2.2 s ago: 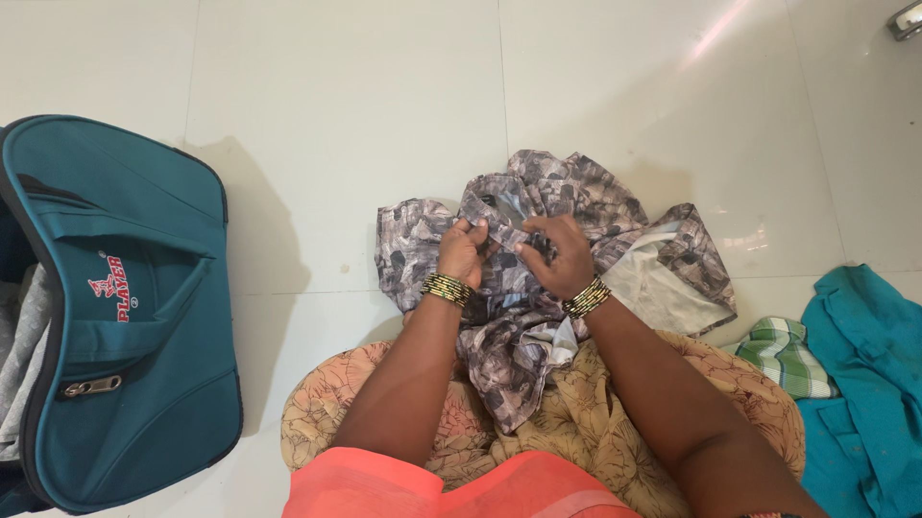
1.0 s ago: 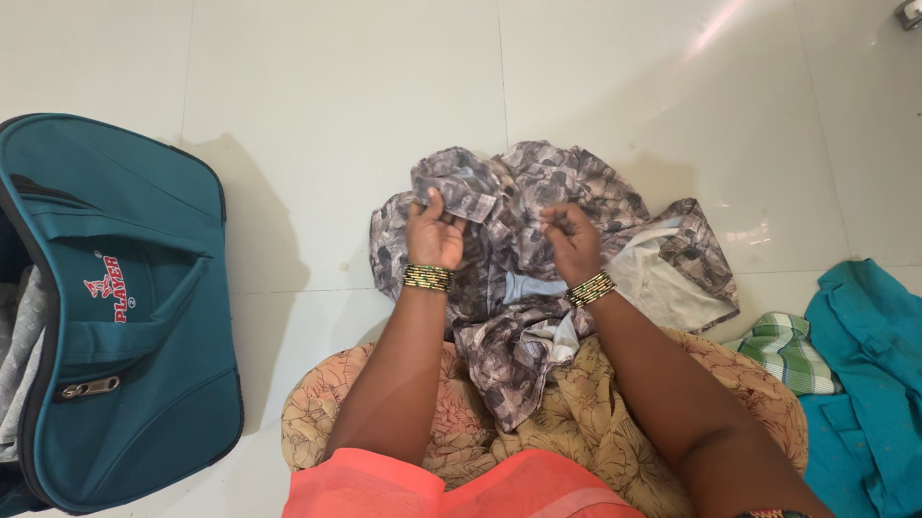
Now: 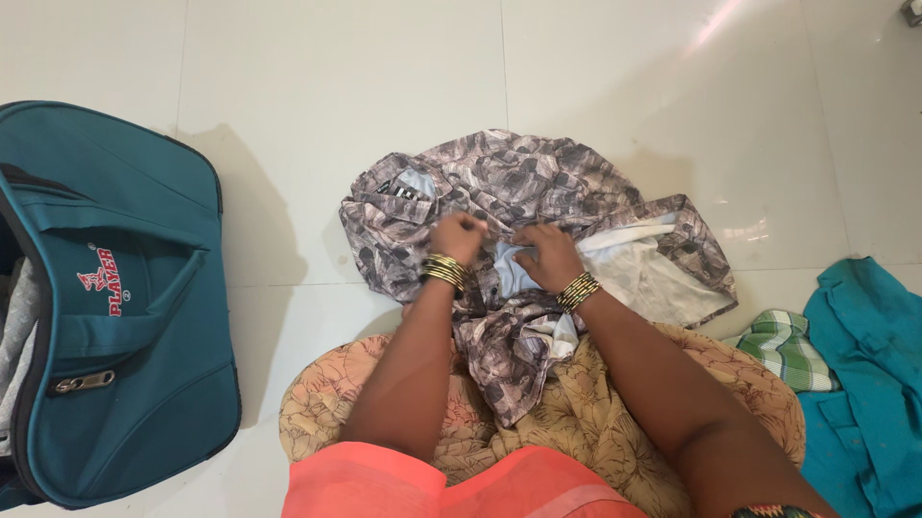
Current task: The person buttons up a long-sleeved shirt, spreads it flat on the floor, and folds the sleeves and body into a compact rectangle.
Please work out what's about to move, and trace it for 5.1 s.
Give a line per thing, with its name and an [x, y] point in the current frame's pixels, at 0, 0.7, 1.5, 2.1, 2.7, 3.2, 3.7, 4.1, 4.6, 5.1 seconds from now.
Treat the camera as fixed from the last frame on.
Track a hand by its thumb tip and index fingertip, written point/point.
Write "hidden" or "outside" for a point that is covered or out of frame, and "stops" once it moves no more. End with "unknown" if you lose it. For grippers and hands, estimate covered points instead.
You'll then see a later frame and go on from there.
left hand: [478, 223]/[473, 223] [470, 252]/[469, 240] [497, 247]/[492, 244] [522, 259]/[523, 254] [527, 246]/[525, 240] [527, 247]/[525, 242] [527, 247]/[524, 243] [523, 245]/[526, 241] [521, 236]/[518, 240] [523, 236]/[507, 230]
right hand: [517, 259]/[518, 241] [511, 260]/[506, 247] [515, 242]/[518, 238] [539, 259]/[534, 255] [539, 247]/[536, 241] [545, 244]/[538, 239] [547, 245]/[539, 242] [538, 250]/[536, 244] [531, 249]/[530, 240] [530, 249]/[532, 241]

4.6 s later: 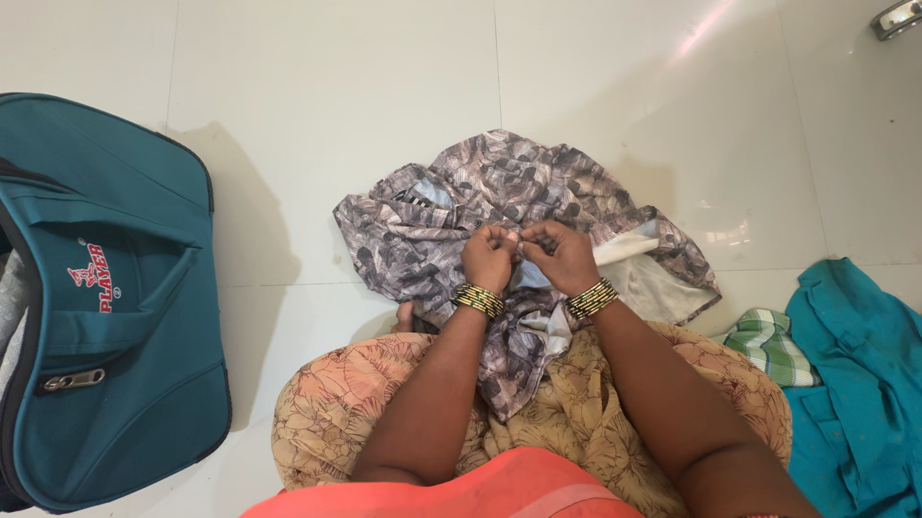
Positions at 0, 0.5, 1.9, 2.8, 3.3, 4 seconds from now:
left hand: [515, 234]/[511, 237] [517, 233]/[501, 227] [512, 233]/[493, 219] [513, 230]/[496, 215] [483, 212]/[463, 203] [477, 209]/[456, 201]

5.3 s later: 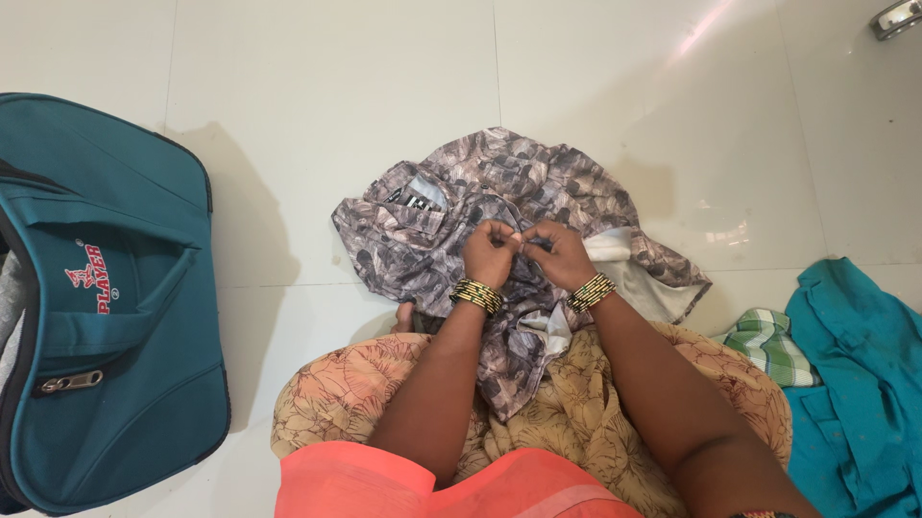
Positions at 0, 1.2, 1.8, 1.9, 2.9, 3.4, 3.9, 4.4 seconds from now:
left hand: [518, 235]/[509, 233] [520, 241]/[518, 234] [519, 241]/[518, 234] [519, 241]/[518, 234] [519, 235]/[515, 238] [520, 234]/[506, 234] [514, 236]/[496, 225] [512, 230]/[493, 218]
right hand: [523, 247]/[524, 240] [533, 239]/[538, 206] [532, 240]/[536, 208] stops

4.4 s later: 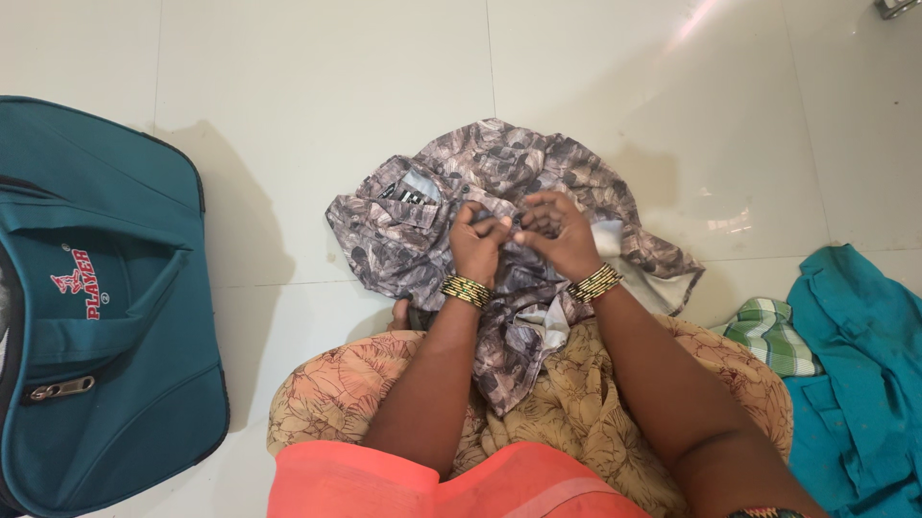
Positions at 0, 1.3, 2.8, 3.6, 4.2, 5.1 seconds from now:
grey patterned long-sleeved shirt: [506, 211] [514, 218] [508, 222] [493, 230] [560, 86] [481, 157]
left hand: [509, 222]/[490, 210] [526, 243]/[525, 239] [479, 217]/[475, 220] [354, 180]/[353, 181] outside [490, 260]/[491, 234]
right hand: [520, 236]/[528, 202] [557, 218]/[563, 195] [534, 270]/[537, 270] [594, 132]/[592, 119] unknown

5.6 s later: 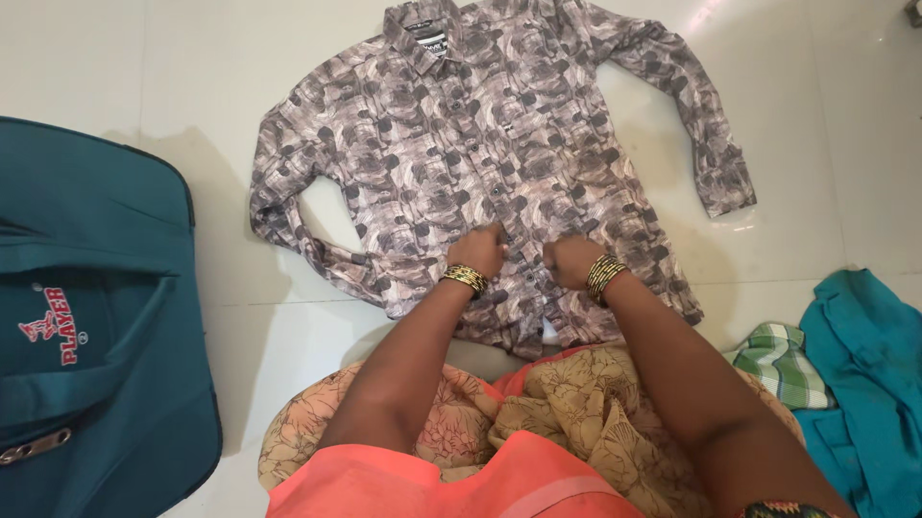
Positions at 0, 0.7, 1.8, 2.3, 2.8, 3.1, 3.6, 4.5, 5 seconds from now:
left hand: [505, 249]/[499, 241] [504, 241]/[500, 235] [511, 237]/[510, 236] [511, 238]/[510, 236] [515, 234]/[510, 236] [512, 234]/[506, 233] [508, 236]/[499, 219] [509, 236]/[497, 215] [508, 218]/[496, 198]
right hand: [555, 272]/[549, 259] [518, 251]/[520, 231] [527, 239]/[522, 235] [527, 236]/[520, 235] [520, 243]/[520, 241] [518, 245]/[520, 243] [514, 246]/[520, 243] [517, 245]/[520, 240] [522, 220]/[523, 216]

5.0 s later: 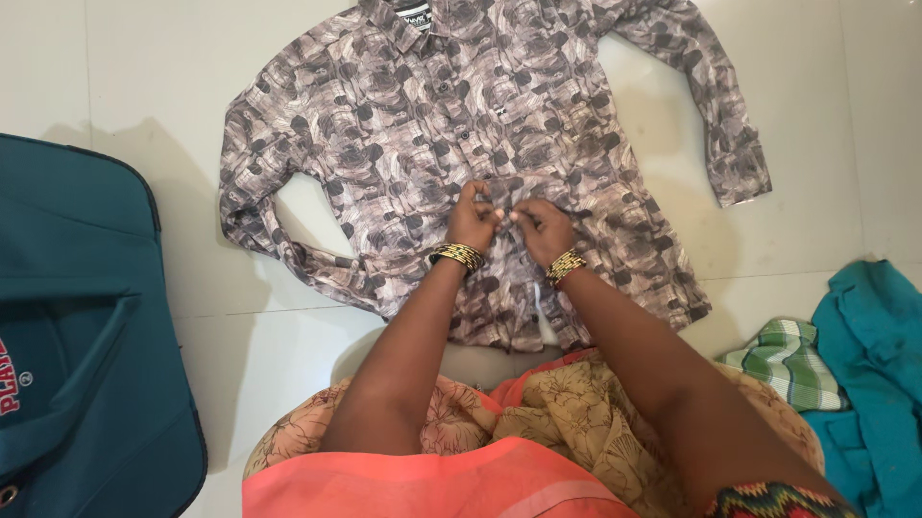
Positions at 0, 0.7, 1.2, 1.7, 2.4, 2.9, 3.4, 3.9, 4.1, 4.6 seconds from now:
left hand: [502, 213]/[488, 194] [503, 212]/[499, 189] [514, 239]/[512, 229] [520, 241]/[522, 235] [528, 249]/[529, 245] [528, 251]/[530, 247] [528, 250]/[529, 246] [527, 249]/[530, 247] [535, 246]/[529, 249] [533, 250]/[520, 240]
right hand: [515, 215]/[516, 211] [521, 187]/[521, 181] [538, 250]/[538, 228] [539, 253]/[535, 238] [553, 244]/[550, 235] [551, 250]/[546, 242] [549, 253]/[544, 243] [544, 255]/[541, 250] [543, 261]/[544, 252] [541, 262]/[544, 253]

